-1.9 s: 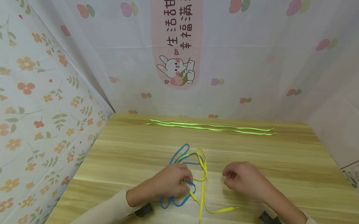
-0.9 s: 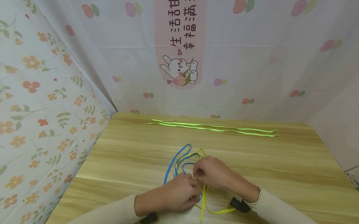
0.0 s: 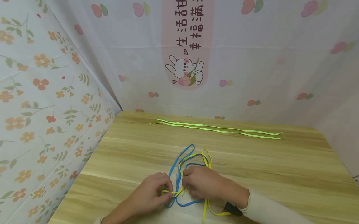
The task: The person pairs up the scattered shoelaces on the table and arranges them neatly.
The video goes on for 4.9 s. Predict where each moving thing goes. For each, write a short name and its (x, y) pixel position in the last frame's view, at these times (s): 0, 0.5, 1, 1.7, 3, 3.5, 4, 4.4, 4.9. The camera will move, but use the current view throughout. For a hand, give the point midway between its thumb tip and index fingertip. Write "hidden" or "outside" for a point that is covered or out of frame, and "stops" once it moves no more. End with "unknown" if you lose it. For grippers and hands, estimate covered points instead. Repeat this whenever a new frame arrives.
yellow shoelace: (191, 156) (191, 156) (192, 155) (193, 155) (217, 149) (219, 150) (222, 148) (224, 138) (222, 134)
left hand: (174, 195) (171, 188) (174, 177) (173, 155) (164, 122) (160, 116) (157, 111) (152, 109) (148, 110)
right hand: (191, 190) (187, 191) (193, 185) (226, 157) (292, 123) (301, 123) (308, 121) stops

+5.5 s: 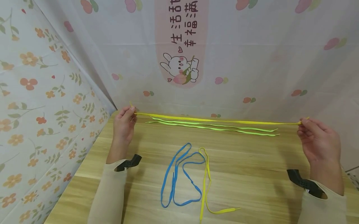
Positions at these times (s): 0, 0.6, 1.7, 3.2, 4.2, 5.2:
yellow shoelace: (217, 121) (218, 118) (214, 124) (212, 131) stops
left hand: (135, 109) (134, 111) (142, 117) (149, 124) stops
right hand: (306, 120) (310, 122) (295, 130) (279, 137) stops

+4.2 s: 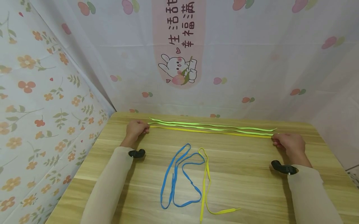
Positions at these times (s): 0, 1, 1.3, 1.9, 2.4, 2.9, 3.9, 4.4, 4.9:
left hand: (149, 127) (150, 127) (148, 128) (172, 152) (198, 207) (199, 219) (196, 220) (193, 203) (183, 184)
right hand: (276, 138) (277, 138) (276, 139) (270, 153) (244, 187) (236, 208) (240, 212) (242, 202) (250, 184)

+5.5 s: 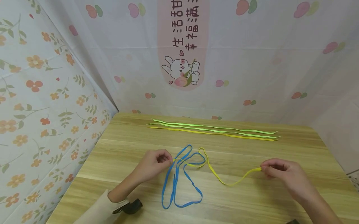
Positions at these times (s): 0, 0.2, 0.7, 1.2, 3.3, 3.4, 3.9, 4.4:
yellow shoelace: (208, 162) (209, 163) (213, 164) (219, 161) (217, 134) (217, 134) (215, 137) (214, 138)
left hand: (174, 163) (170, 159) (161, 150) (155, 144) (143, 130) (144, 130) (143, 133) (146, 132)
right hand: (264, 168) (269, 167) (279, 159) (294, 154) (302, 140) (301, 140) (289, 144) (286, 144)

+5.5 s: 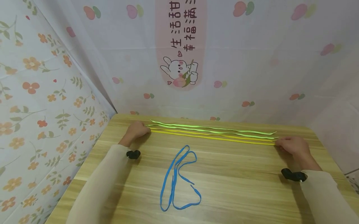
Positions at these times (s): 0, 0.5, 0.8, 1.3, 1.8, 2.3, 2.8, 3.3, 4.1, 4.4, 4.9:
left hand: (146, 131) (146, 132) (145, 133) (141, 136) (146, 149) (161, 167) (169, 182) (166, 186) (157, 178) stops
right hand: (281, 145) (281, 146) (284, 151) (289, 151) (283, 158) (254, 165) (218, 176) (197, 184) (171, 191) stops

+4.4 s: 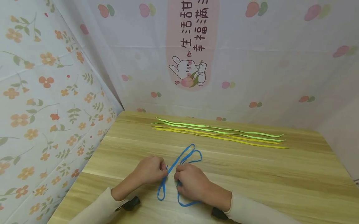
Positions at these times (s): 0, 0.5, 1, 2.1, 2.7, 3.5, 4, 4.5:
blue shoelace: (182, 154) (182, 155) (180, 153) (187, 157) (204, 164) (217, 139) (219, 134) (217, 137)
left hand: (165, 173) (164, 175) (167, 172) (163, 144) (150, 131) (140, 124) (139, 123) (145, 127)
right hand: (180, 185) (180, 186) (185, 199) (227, 154) (273, 141) (309, 140) (314, 142) (301, 142)

